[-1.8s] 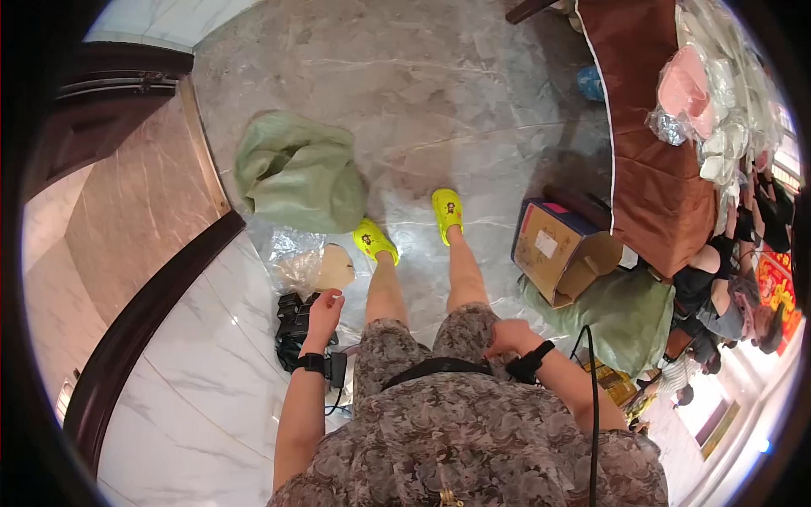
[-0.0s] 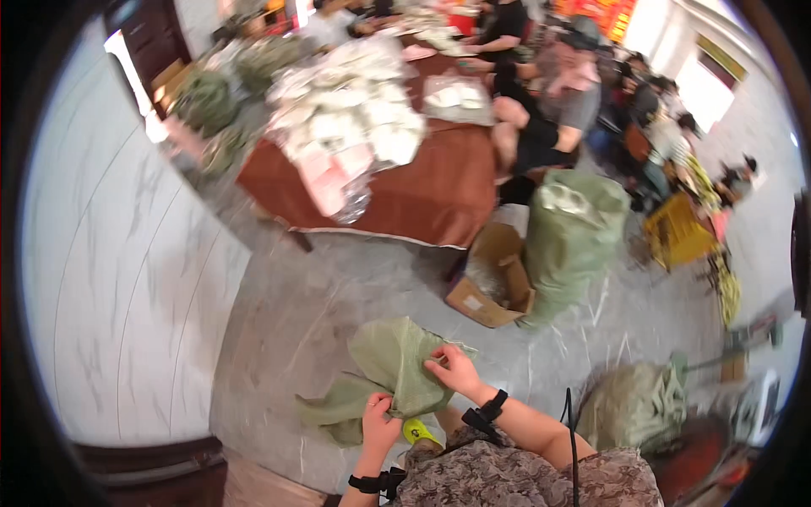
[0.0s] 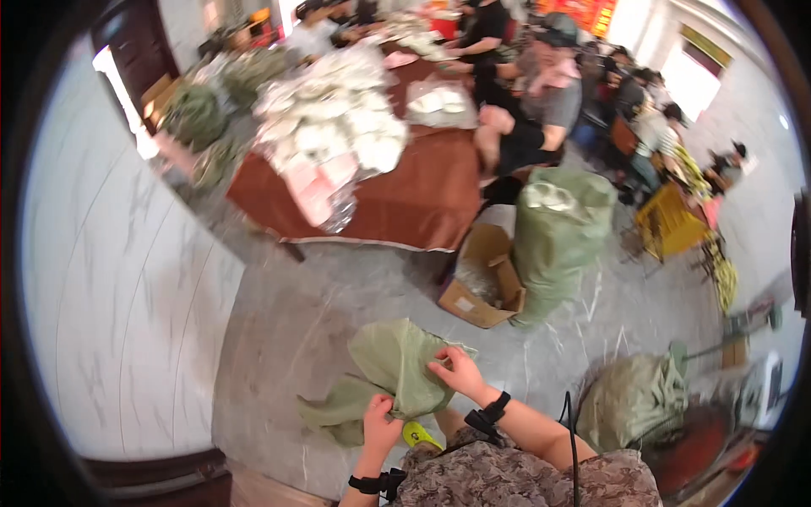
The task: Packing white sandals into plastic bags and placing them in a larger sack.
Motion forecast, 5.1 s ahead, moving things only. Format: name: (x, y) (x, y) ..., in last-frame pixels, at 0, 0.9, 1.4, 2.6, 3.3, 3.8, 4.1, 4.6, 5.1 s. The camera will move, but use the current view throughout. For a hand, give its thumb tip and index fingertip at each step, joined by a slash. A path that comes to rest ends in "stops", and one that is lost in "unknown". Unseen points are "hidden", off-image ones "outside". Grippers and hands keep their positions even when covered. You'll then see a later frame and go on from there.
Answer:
green woven sack: (387, 374) (642, 295) (647, 246) (649, 154) (604, 85) (578, 63) (570, 48) (561, 38) (569, 32)
left hand: (400, 415)/(396, 406) (645, 349)/(647, 323) (659, 291)/(657, 284) (654, 147)/(652, 150) (610, 74)/(608, 77) (584, 52)/(582, 53) (574, 41)/(574, 41) (561, 31)/(560, 34) (560, 36)/(556, 40)
right hand: (431, 370)/(440, 361) (678, 322)/(682, 319) (681, 261)/(682, 254) (655, 169)/(653, 169) (618, 97)/(615, 96) (584, 78)/(581, 77) (578, 57)/(575, 56) (574, 43)/(574, 44) (573, 35)/(573, 36)

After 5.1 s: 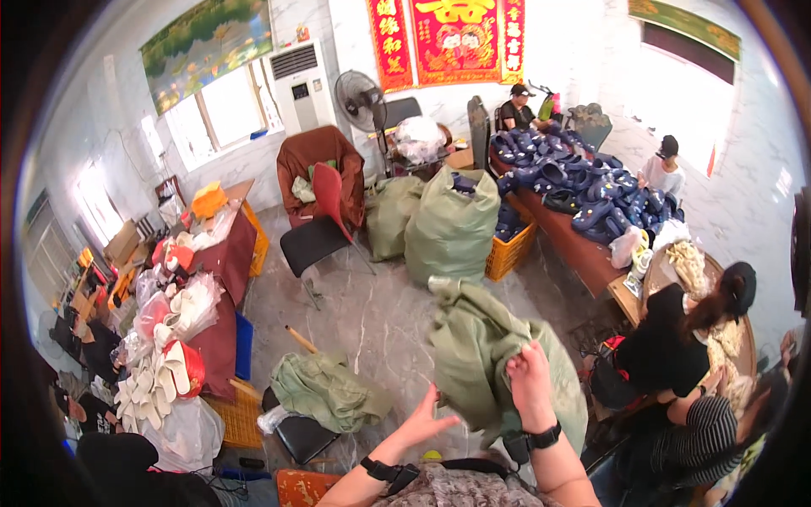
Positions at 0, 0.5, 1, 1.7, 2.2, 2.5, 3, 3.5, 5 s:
green woven sack: (497, 361) (365, 258) (281, 259) (239, 244) (239, 255) (247, 277) (240, 276) (253, 289) (271, 366)
left hand: (451, 404)/(437, 380) (375, 303)/(374, 302) (260, 272)/(261, 270) (253, 250)/(243, 274) (247, 263)/(247, 266) (249, 289)/(249, 293) (243, 285)/(241, 300) (299, 308)/(293, 317) (314, 339)/(319, 344)
right hand: (526, 346)/(525, 347) (365, 225)/(366, 228) (330, 243)/(323, 221) (234, 217)/(231, 227) (218, 250)/(219, 265) (246, 268)/(243, 276) (228, 267)/(207, 264) (219, 283)/(213, 286) (250, 396)/(251, 401)

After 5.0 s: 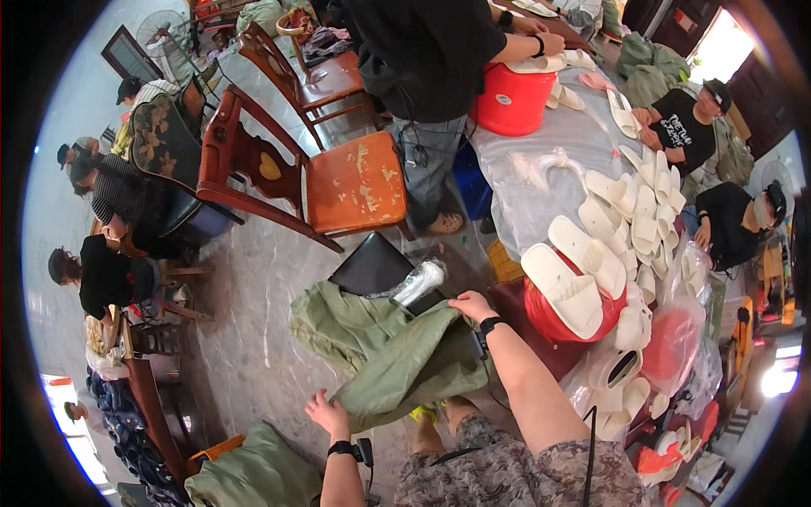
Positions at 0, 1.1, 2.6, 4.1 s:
green woven sack: (412, 361) (426, 348) (419, 348) (414, 362)
white platform clog: (613, 369) (613, 369) (672, 374) (448, 286)
left hand: (336, 400)/(323, 392) (362, 398)/(355, 383) (369, 400)/(359, 395) (368, 413)/(359, 408)
right hand: (447, 307)/(455, 302) (618, 398)/(621, 395) (656, 391)/(663, 379) (452, 316)/(441, 300)

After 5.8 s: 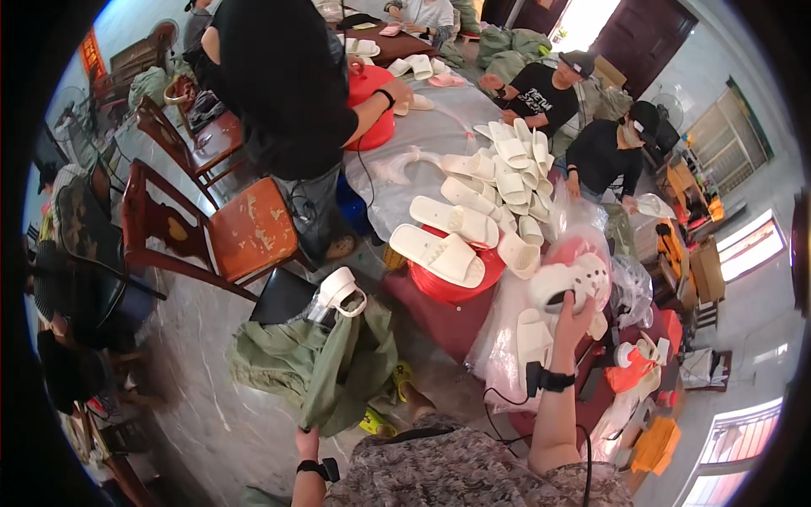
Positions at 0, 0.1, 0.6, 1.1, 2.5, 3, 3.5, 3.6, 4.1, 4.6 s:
green woven sack: (348, 368) (347, 372) (347, 361) (342, 367) (346, 362) (364, 338) stops
white platform clog: (570, 284) (530, 286) (272, 431) (300, 437) (280, 413) hidden hidden hidden hidden hidden
left hand: (316, 426)/(307, 424) (318, 430)/(306, 426) (295, 435)/(296, 432) (275, 442)/(287, 429) (294, 428)/(295, 427) (336, 420)/(332, 415) (388, 420)/(382, 414) (394, 426)/(389, 420) (441, 433)/(438, 426) (511, 426)/(509, 422)
right hand: (573, 293)/(580, 291) (554, 307)/(557, 306) (292, 415)/(281, 415) (308, 420)/(303, 411) (317, 428)/(320, 418) (500, 434)/(501, 432) outside outside outside outside

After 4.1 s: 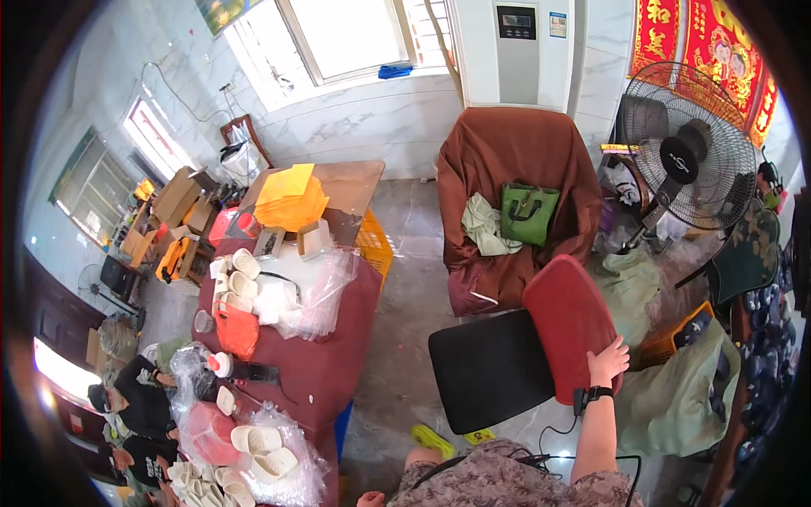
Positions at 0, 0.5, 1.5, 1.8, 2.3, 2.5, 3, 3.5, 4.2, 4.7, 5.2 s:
red-backed chair with black seat: (532, 352) (525, 354) (523, 355) (523, 355) (523, 355) (523, 355) (523, 355) (523, 355) (522, 353) (527, 344) (495, 368)
pale green cloth: (487, 226) (487, 226) (493, 226) (475, 218) (409, 200) (347, 274) (342, 444) outside outside outside outside
left hand: (381, 491)/(382, 489) (341, 433)/(342, 430) (333, 406)/(336, 406) (339, 416)/(342, 417) (348, 379)/(343, 371) (362, 391)/(329, 348) (332, 435)/(311, 423) outside outside outside outside
right hand: (594, 357)/(624, 336) (522, 337)/(535, 327) (488, 258)/(499, 240) (477, 247)/(480, 249) (460, 180)/(445, 174) (407, 235)/(389, 225) (434, 357)/(428, 337) (575, 317)/(581, 323) (575, 319)/(590, 305) (598, 342)/(598, 341) (557, 408)/(548, 398)

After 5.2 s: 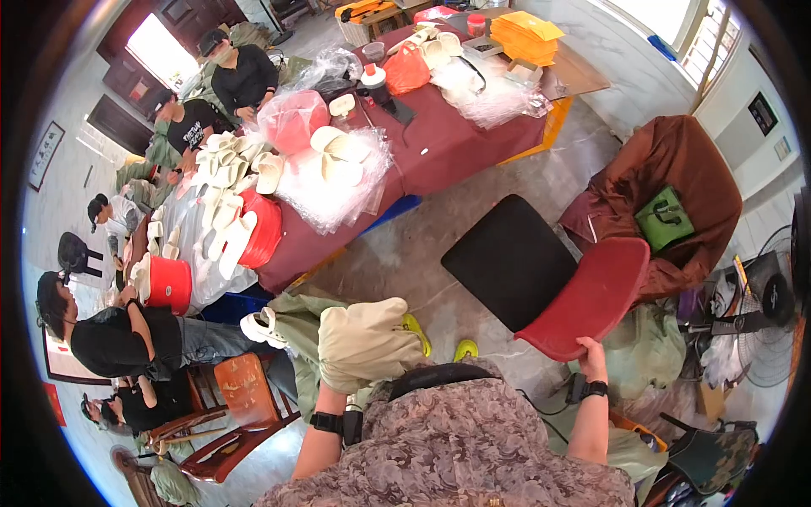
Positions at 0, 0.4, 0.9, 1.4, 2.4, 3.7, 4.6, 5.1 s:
red-backed chair with black seat: (551, 281) (518, 277) (504, 275) (518, 259) (518, 259) (518, 259) hidden hidden
pale green cloth: (365, 342) (370, 338) (341, 316) (306, 249) (479, 151) (464, 153) (415, 196) (409, 230)
left hand: (368, 344)/(365, 325) (380, 344)/(370, 314) (319, 308)/(327, 291) (294, 246)/(314, 233) (347, 242)/(344, 238) (402, 224)/(402, 223) (448, 219)/(444, 213) (451, 229)/(448, 223)
right hand: (580, 340)/(581, 328) (550, 333)/(552, 318) (563, 286)/(584, 265) (317, 285)/(309, 229) (511, 138)/(519, 140) (473, 134)/(473, 118) (418, 188)/(406, 168) (414, 221)/(400, 217)

